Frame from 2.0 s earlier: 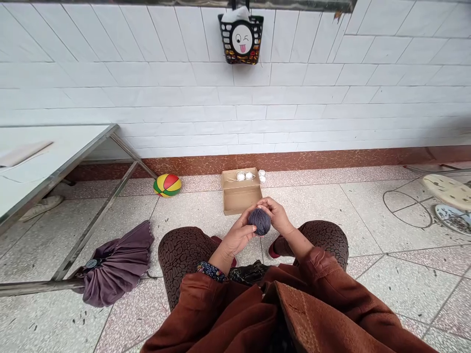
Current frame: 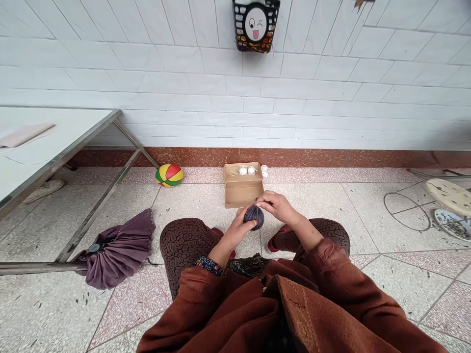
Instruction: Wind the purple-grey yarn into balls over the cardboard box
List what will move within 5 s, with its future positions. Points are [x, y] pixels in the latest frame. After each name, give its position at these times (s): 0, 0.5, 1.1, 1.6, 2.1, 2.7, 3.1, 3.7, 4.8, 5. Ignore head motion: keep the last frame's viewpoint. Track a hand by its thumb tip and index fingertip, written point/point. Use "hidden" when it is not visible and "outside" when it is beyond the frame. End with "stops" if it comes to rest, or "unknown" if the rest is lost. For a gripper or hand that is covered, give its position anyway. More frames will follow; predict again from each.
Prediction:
large purple-grey yarn ball: [254, 218] [251, 212] [252, 217] [254, 220] [246, 212] [260, 229] [247, 213] [257, 224] [247, 214] [246, 212]
left hand: [256, 222]/[256, 205] [248, 215]/[252, 199] [255, 219]/[252, 204] [254, 227]/[252, 200] [249, 216]/[240, 198] [259, 233]/[257, 205] [248, 218]/[247, 201] [258, 226]/[255, 206] [250, 215]/[244, 205] [247, 214]/[242, 204]
right hand: [257, 204]/[257, 207] [259, 212]/[259, 218] [258, 209]/[256, 212] [260, 203]/[260, 208] [255, 220]/[257, 225] [256, 209]/[258, 211] [259, 214]/[260, 220] [259, 212]/[259, 216] [259, 226]/[258, 230] [262, 227]/[262, 231]

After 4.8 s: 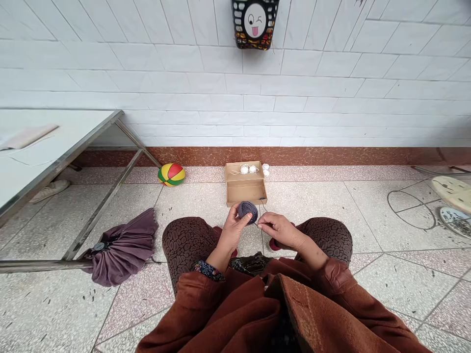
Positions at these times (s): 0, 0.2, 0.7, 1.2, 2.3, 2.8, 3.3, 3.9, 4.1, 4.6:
large purple-grey yarn ball: [247, 213] [246, 211] [258, 223] [254, 217] [258, 220] [248, 215] [258, 224] [254, 217] [246, 213] [255, 223]
left hand: [250, 214]/[245, 204] [248, 213]/[243, 203] [260, 226]/[260, 210] [250, 221]/[253, 203] [257, 226]/[258, 207] [252, 217]/[245, 205] [259, 229]/[258, 212] [255, 223]/[251, 207] [250, 218]/[244, 203] [257, 229]/[252, 205]
right hand: [259, 225]/[259, 229] [263, 226]/[263, 229] [261, 213]/[261, 215] [263, 216]/[260, 219] [262, 210]/[259, 214] [254, 231]/[255, 234] [258, 204]/[258, 208] [260, 220]/[259, 223] [256, 226]/[257, 230] [254, 206]/[255, 209]

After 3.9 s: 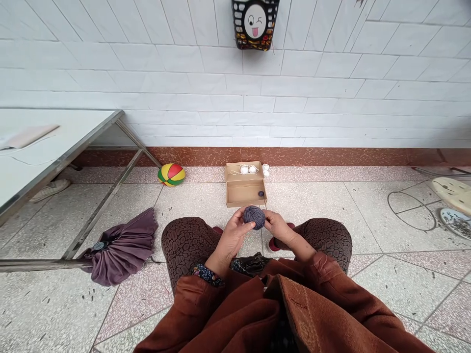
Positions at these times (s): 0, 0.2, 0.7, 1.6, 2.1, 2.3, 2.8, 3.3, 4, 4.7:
large purple-grey yarn ball: [253, 218] [246, 213] [254, 223] [245, 218] [252, 221] [245, 216] [252, 227] [248, 219] [255, 238] [250, 223]
left hand: [254, 223]/[251, 207] [250, 218]/[244, 203] [256, 229]/[251, 205] [248, 221]/[246, 207] [249, 224]/[248, 204] [246, 219]/[245, 208] [255, 231]/[249, 208] [245, 221]/[247, 210] [252, 239]/[254, 213] [253, 221]/[251, 212]
right hand: [259, 220]/[259, 224] [255, 227]/[256, 231] [253, 206]/[254, 209] [250, 220]/[250, 221] [256, 215]/[255, 216] [253, 226]/[252, 229] [253, 214]/[254, 217] [254, 222]/[254, 226] [253, 216]/[255, 218] [253, 225]/[255, 227]

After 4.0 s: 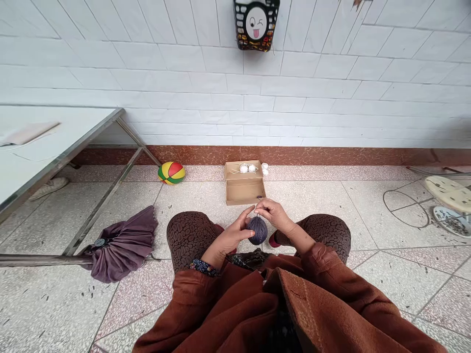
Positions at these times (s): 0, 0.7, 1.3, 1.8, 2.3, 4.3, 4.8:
large purple-grey yarn ball: [256, 230] [251, 217] [252, 216] [253, 220] [245, 204] [240, 212] [254, 219]
small purple-grey yarn ball: hidden hidden [264, 193] [261, 185] [261, 185] hidden [241, 197]
left hand: [254, 231]/[255, 207] [253, 215]/[252, 207] [247, 209]/[253, 198] [249, 217]/[253, 199] [246, 210]/[243, 195] [245, 219]/[239, 203] [255, 227]/[252, 202]
right hand: [254, 210]/[256, 213] [254, 219]/[256, 221] [260, 202]/[261, 212] [257, 201]/[260, 204] [251, 218]/[253, 224] [249, 228]/[249, 229] [255, 208]/[255, 213]

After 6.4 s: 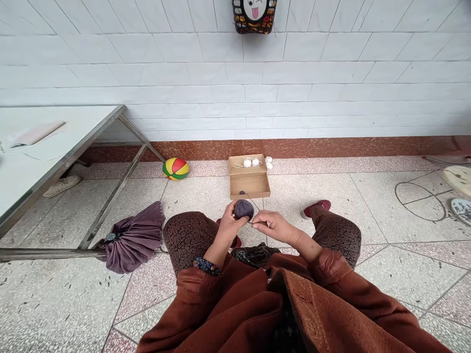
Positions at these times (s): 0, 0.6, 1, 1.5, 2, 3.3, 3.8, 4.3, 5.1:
large purple-grey yarn ball: [244, 211] [250, 213] [243, 212] [258, 224] [253, 218] [238, 187] [258, 199] [246, 186] [242, 191]
small purple-grey yarn ball: [242, 192] [234, 193] [236, 195] [246, 192] [245, 194] [252, 186] hidden hidden hidden
left hand: [249, 217]/[243, 200] [253, 218]/[253, 202] [250, 217]/[243, 199] [259, 233]/[258, 203] [249, 221]/[256, 204] [240, 186]/[238, 183] [255, 202]/[258, 183] [251, 189]/[247, 177] [246, 193]/[243, 184]
right hand: [253, 226]/[253, 228] [259, 215]/[258, 219] [254, 227]/[256, 229] [258, 207]/[257, 212] [261, 215]/[258, 218] [246, 214]/[244, 215] [259, 181]/[258, 186] [253, 203]/[252, 206] [251, 209]/[251, 212]

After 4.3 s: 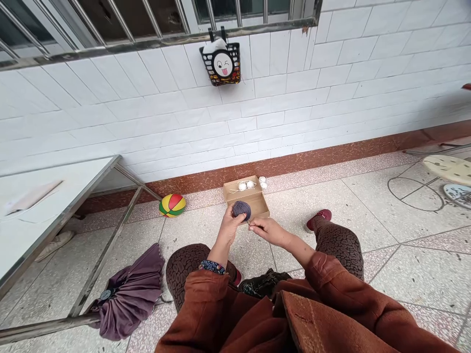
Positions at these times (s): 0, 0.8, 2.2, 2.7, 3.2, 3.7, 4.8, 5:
large purple-grey yarn ball: [241, 212] [238, 218] [249, 233] [253, 236] [253, 235] [236, 228] [249, 232] [244, 231]
left hand: [246, 214]/[241, 203] [242, 219]/[238, 211] [255, 240]/[253, 221] [250, 239]/[256, 219] [246, 237]/[257, 225] [242, 232]/[234, 218] [244, 235]/[249, 221] [244, 232]/[241, 222]
right hand: [250, 228]/[250, 231] [250, 234]/[251, 237] [253, 226]/[254, 230] [257, 222]/[258, 227] [256, 233]/[253, 232] [251, 243]/[251, 247] [259, 230]/[258, 234] [257, 235]/[256, 240]

